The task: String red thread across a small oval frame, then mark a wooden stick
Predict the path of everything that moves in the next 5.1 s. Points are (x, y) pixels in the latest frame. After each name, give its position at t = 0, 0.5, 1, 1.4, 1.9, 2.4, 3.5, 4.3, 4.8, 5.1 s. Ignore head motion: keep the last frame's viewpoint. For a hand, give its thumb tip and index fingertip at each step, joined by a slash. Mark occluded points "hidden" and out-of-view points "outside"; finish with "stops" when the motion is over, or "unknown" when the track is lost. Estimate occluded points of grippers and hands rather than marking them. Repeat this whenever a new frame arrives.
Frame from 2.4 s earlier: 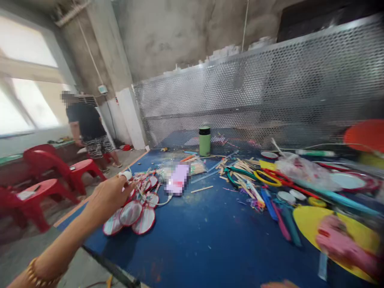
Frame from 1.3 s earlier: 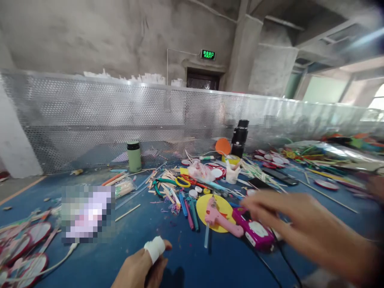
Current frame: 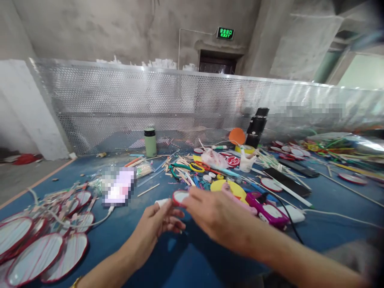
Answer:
small white oval frame with red rim: (181, 197) (175, 210) (175, 211) (174, 211) (177, 218) (175, 212) (172, 211) (173, 213) (176, 226) (173, 221)
left hand: (178, 203)/(181, 209) (175, 207)/(170, 212) (175, 208)/(169, 212) (172, 208)/(170, 210) (172, 210)/(172, 215) (173, 203)/(177, 203) (170, 204)/(176, 204) (172, 203)/(173, 206) (180, 213)/(181, 217) (177, 208)/(178, 212)
right hand: (193, 201)/(187, 203) (190, 181)/(189, 186) (183, 184)/(184, 188) (183, 187)/(181, 191) (180, 186)/(181, 189) (170, 200)/(174, 203) (171, 199)/(175, 203) (171, 201)/(174, 206) (174, 190)/(174, 196) (179, 184)/(187, 190)

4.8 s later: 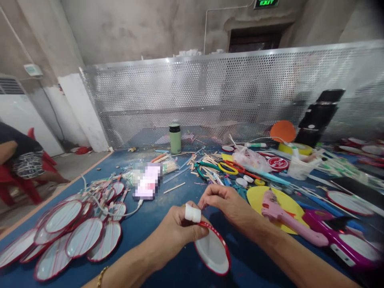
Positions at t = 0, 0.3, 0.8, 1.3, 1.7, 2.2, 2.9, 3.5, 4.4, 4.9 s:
small white oval frame with red rim: (212, 248) (208, 241) (198, 224) (187, 206) (178, 198) (186, 202) (191, 199) (186, 199) (182, 199) (188, 203)
left hand: (216, 231)/(216, 235) (212, 224)/(212, 228) (201, 209)/(197, 194) (185, 194)/(185, 189) (177, 186)/(177, 182) (186, 190)/(186, 185) (185, 190)/(185, 195) (183, 189)/(182, 196) (177, 187)/(178, 191) (184, 189)/(183, 200)
right hand: (205, 197)/(205, 205) (214, 192)/(223, 201) (199, 204)/(192, 208) (199, 196)/(197, 205) (185, 206)/(183, 206) (186, 201)/(184, 213) (190, 199)/(186, 209) (189, 199)/(182, 207) (195, 194)/(181, 190) (188, 202)/(191, 210)

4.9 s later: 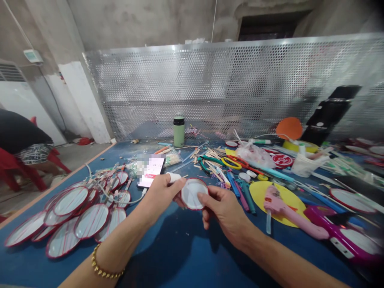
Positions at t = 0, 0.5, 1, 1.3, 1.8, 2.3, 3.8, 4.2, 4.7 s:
small white oval frame with red rim: (194, 194) (200, 187) (200, 187) (201, 188) (200, 189) (200, 188) (196, 194) (201, 187) (201, 187)
left hand: (191, 180)/(189, 191) (210, 203)/(206, 189) (207, 203)/(207, 199) (206, 202)/(206, 199) (207, 193)/(202, 187) (205, 199)/(204, 189) (191, 179)/(188, 174) (208, 197)/(203, 183) (204, 199)/(200, 188)
right hand: (195, 192)/(197, 200) (202, 186)/(201, 194) (202, 186)/(201, 194) (202, 186)/(201, 194) (201, 188)/(201, 196) (202, 186)/(202, 196) (197, 191)/(197, 200) (202, 185)/(199, 191) (202, 185)/(198, 190)

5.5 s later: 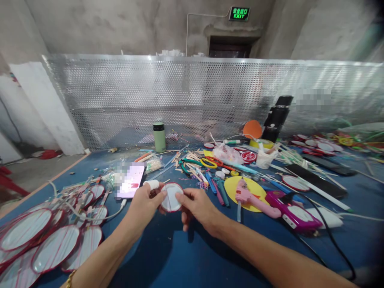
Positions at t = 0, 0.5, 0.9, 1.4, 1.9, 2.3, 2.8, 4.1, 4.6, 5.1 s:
small white oval frame with red rim: (172, 198) (178, 208) (178, 209) (177, 218) (178, 226) (178, 223) (178, 223) (177, 207) (173, 200) (170, 202)
left hand: (171, 190)/(167, 189) (176, 199)/(171, 190) (176, 200)/(172, 190) (179, 196)/(178, 194) (183, 196)/(180, 195) (186, 197)/(179, 198) (183, 200)/(181, 202) (173, 191)/(175, 193) (167, 186)/(169, 185) (164, 188)/(167, 181)
right hand: (175, 189)/(178, 201) (209, 182)/(207, 186) (205, 195)/(202, 198) (187, 189)/(186, 188) (184, 195)/(185, 193) (183, 199)/(178, 196) (186, 198)/(185, 201) (190, 200)/(184, 177) (182, 210)/(172, 181) (175, 210)/(166, 197)

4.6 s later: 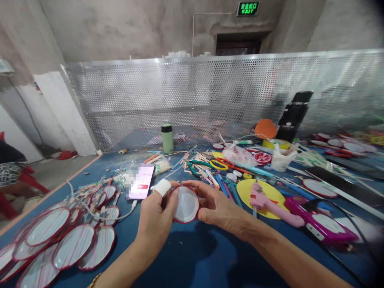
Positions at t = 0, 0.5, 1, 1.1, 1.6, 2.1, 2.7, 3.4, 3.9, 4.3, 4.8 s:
small white oval frame with red rim: (184, 205) (181, 207) (175, 198) (176, 198) (184, 196) (179, 193) (182, 196) (183, 196) (186, 200) stops
left hand: (178, 190)/(179, 188) (175, 191)/(178, 185) (165, 187)/(166, 178) (166, 187)/(167, 179) (177, 189)/(174, 181) (170, 189)/(168, 179) (172, 191)/(170, 181) (176, 189)/(173, 182) (178, 190)/(174, 182) (179, 189)/(173, 179) (177, 189)/(170, 177)
right hand: (196, 217)/(183, 184) (188, 216)/(177, 201) (173, 208)/(167, 230) (174, 206)/(169, 226) (189, 198)/(183, 209) (185, 217)/(179, 204) (190, 222)/(181, 197) (187, 212)/(182, 211) (188, 208)/(187, 213) (186, 211)/(185, 216) (180, 219)/(185, 225)

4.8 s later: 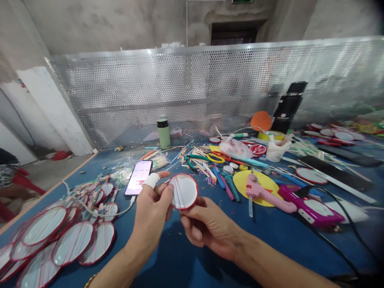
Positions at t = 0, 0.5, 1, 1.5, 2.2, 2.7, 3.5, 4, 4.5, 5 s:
small white oval frame with red rim: (184, 192) (182, 191) (184, 195) (194, 206) (197, 215) (199, 218) (198, 218) (200, 220) (199, 217) (188, 203)
left hand: (174, 182)/(167, 171) (174, 183)/(166, 172) (175, 184)/(169, 173) (183, 194)/(180, 180) (187, 197)/(185, 183) (188, 198)/(186, 185) (189, 199)/(187, 183) (190, 199)/(188, 184) (187, 197)/(185, 180) (180, 192)/(180, 187)
right hand: (178, 210)/(183, 217) (178, 211)/(184, 217) (193, 185)/(193, 200) (196, 184)/(188, 184) (197, 193)/(195, 197) (199, 193)/(201, 199) (199, 193)/(199, 198) (201, 194)/(202, 201) (201, 189)/(203, 195) (226, 165)/(225, 169)

